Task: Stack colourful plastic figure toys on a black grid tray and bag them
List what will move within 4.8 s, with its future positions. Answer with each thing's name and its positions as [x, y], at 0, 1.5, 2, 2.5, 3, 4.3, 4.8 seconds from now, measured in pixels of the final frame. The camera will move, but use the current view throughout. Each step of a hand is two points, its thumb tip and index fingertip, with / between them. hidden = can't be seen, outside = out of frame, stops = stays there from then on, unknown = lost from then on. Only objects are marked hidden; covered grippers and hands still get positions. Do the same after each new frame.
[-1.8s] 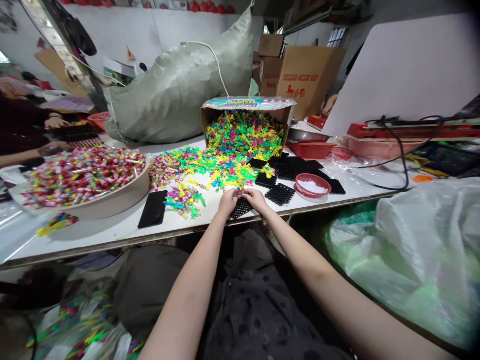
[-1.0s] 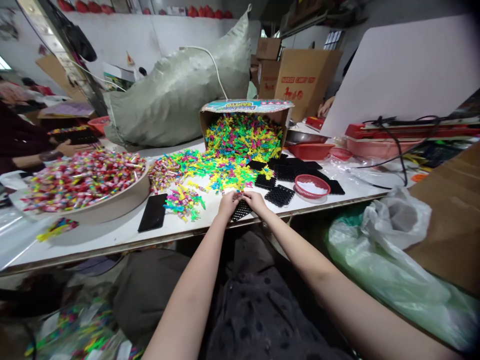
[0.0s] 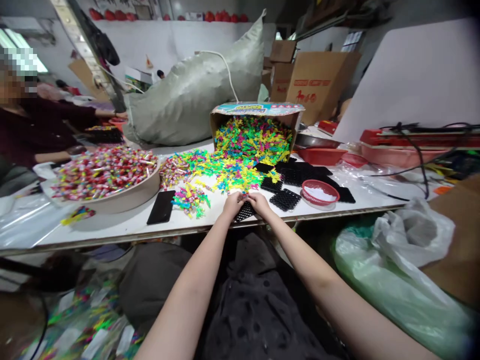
left hand: [246, 199]/[244, 200] [228, 195]/[231, 189] [242, 210]/[243, 208] [240, 198]/[238, 197] [241, 199]/[238, 197] stops
right hand: [247, 199]/[244, 201] [231, 186]/[231, 186] [249, 202]/[248, 196] [257, 200]/[254, 198] [255, 202]/[251, 200] unknown

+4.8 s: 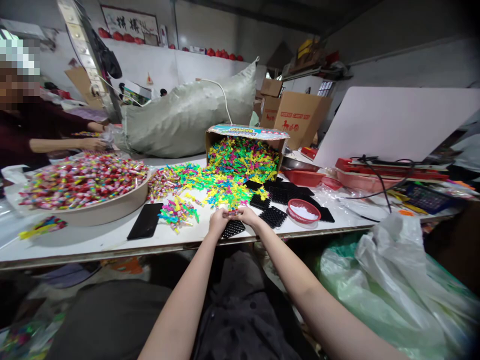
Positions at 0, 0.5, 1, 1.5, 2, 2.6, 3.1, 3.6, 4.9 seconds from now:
left hand: [231, 217]/[229, 215] [232, 217]/[229, 215] [230, 217]/[228, 210] [187, 215]/[184, 211] [175, 207]/[171, 200] [209, 215]/[204, 214] [193, 223]/[190, 224] [189, 222]/[186, 216] [230, 213]/[227, 213]

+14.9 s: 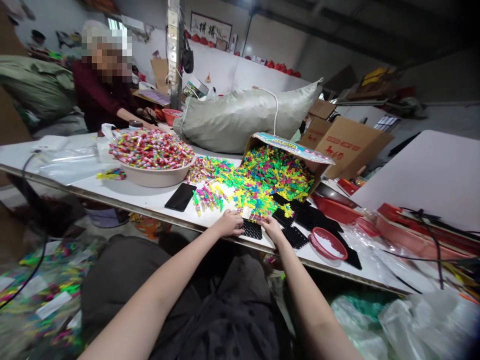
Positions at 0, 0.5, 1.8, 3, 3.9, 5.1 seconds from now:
left hand: [244, 233]/[239, 228] [244, 232]/[239, 228] [224, 211]/[229, 208] [254, 219]/[252, 218] [255, 219]/[250, 219] unknown
right hand: [258, 221]/[260, 221] [257, 221]/[259, 221] [271, 230]/[274, 224] [255, 222]/[256, 222] [257, 223]/[258, 223] [201, 204]/[202, 198]

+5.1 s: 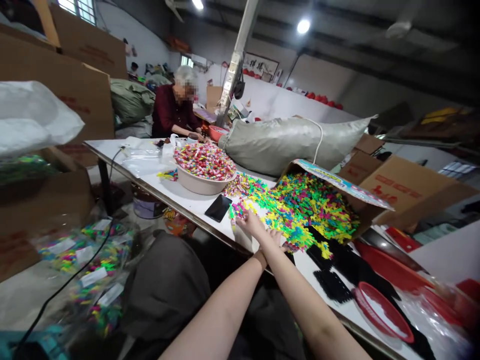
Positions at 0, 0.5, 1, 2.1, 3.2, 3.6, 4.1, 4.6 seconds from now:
bunch of colourful plastic figure toys: hidden hidden hidden [304, 258] [305, 256] [308, 257] [303, 251] [300, 248]

